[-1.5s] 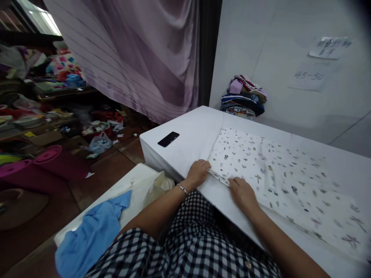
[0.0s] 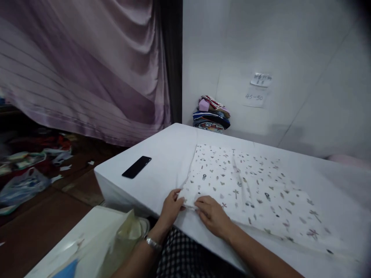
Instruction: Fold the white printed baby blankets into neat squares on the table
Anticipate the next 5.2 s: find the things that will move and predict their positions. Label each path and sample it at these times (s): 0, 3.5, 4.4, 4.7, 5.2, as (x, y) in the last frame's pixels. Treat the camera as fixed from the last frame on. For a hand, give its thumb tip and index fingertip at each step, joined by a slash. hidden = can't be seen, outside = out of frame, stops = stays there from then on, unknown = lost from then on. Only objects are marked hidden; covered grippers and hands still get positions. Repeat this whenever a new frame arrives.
white printed baby blanket: (246, 185) (242, 180) (270, 180) (272, 183) (281, 187)
left hand: (184, 199)/(182, 191) (185, 183)/(187, 184) (318, 234)/(308, 222) (291, 237)/(289, 221) (258, 219)/(272, 214)
right hand: (200, 211)/(193, 205) (225, 169)/(224, 164) (307, 202)/(293, 203) (304, 205)/(298, 204) (327, 226)/(328, 229)

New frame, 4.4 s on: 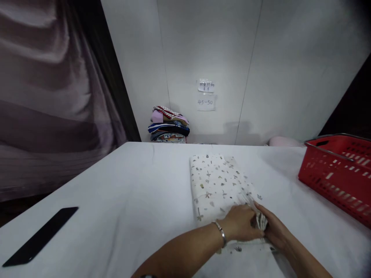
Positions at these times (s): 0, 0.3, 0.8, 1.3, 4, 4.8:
white printed baby blanket: (223, 189) (225, 193) (233, 194) (235, 195) (201, 191) (202, 190)
left hand: (265, 238)/(258, 223) (245, 255)/(243, 232) (215, 247)/(228, 231) (214, 245)/(221, 242) (210, 248)/(213, 235) (202, 238)/(211, 231)
right hand: (253, 203)/(245, 207) (251, 208)/(248, 207) (272, 220)/(274, 221) (273, 218)/(283, 226) (231, 173)/(234, 174) (236, 172)/(245, 164)

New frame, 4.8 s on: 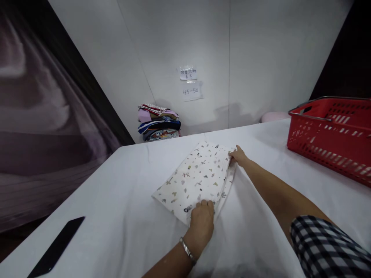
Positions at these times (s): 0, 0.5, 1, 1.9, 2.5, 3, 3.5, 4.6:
left hand: (203, 217)/(210, 210) (213, 215)/(212, 208) (213, 215)/(212, 210) (207, 213)/(213, 210) (212, 217)/(219, 214) (215, 219)/(222, 214) (216, 223)/(223, 217) (176, 225)/(185, 220)

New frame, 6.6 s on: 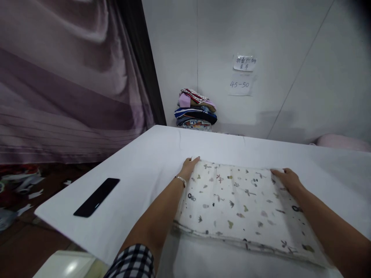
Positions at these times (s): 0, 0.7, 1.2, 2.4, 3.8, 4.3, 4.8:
white printed baby blanket: (238, 202) (238, 202) (236, 202) (235, 199) (249, 219) (252, 223) (247, 221)
left hand: (199, 157)/(194, 160) (198, 161)/(192, 156) (216, 173)/(208, 163) (213, 171)/(205, 163) (181, 229)/(183, 223) (177, 236)/(176, 218) (177, 235)/(178, 220)
right hand: (272, 168)/(278, 171) (269, 168)/(275, 165) (231, 180)/(232, 169) (261, 180)/(264, 171) (245, 248)/(238, 235) (186, 235)/(185, 230) (186, 233)/(183, 230)

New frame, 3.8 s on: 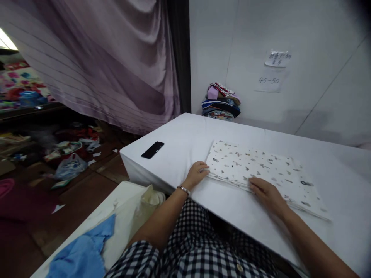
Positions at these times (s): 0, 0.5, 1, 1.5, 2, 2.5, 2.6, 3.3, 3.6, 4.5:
left hand: (208, 171)/(209, 169) (205, 175)/(205, 166) (205, 174)/(205, 167) (205, 173)/(205, 166) (204, 170)/(204, 165) (207, 173)/(204, 175) (206, 172)/(205, 174) (206, 168)/(205, 168) stops
right hand: (251, 185)/(247, 182) (212, 173)/(210, 173) (212, 173)/(209, 173) (213, 171)/(210, 172) (210, 175)/(209, 174) (215, 168)/(214, 168) (216, 168)/(214, 167) (212, 173)/(209, 171) (210, 174)/(208, 169) (212, 172)/(209, 168)

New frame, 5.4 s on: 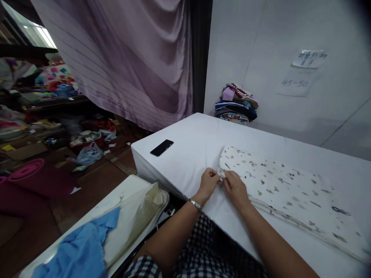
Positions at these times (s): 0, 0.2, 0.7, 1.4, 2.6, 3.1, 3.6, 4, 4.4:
white printed baby blanket: (277, 185) (276, 184) (275, 183) (271, 181) (273, 179) stops
left hand: (220, 175)/(216, 175) (220, 176)/(217, 171) (220, 172)/(215, 168) (213, 174)/(211, 169) (236, 187)/(237, 187) (238, 187)/(238, 188) (234, 186)/(235, 188) (235, 186)/(241, 185) (240, 191)/(243, 193)
right hand: (227, 178)/(222, 171) (225, 179)/(219, 171) (222, 183)/(217, 173) (283, 218)/(278, 208) (285, 210)/(277, 204) (286, 209)/(275, 203) (284, 210)/(274, 206) (285, 209)/(277, 206) (286, 210)/(278, 212)

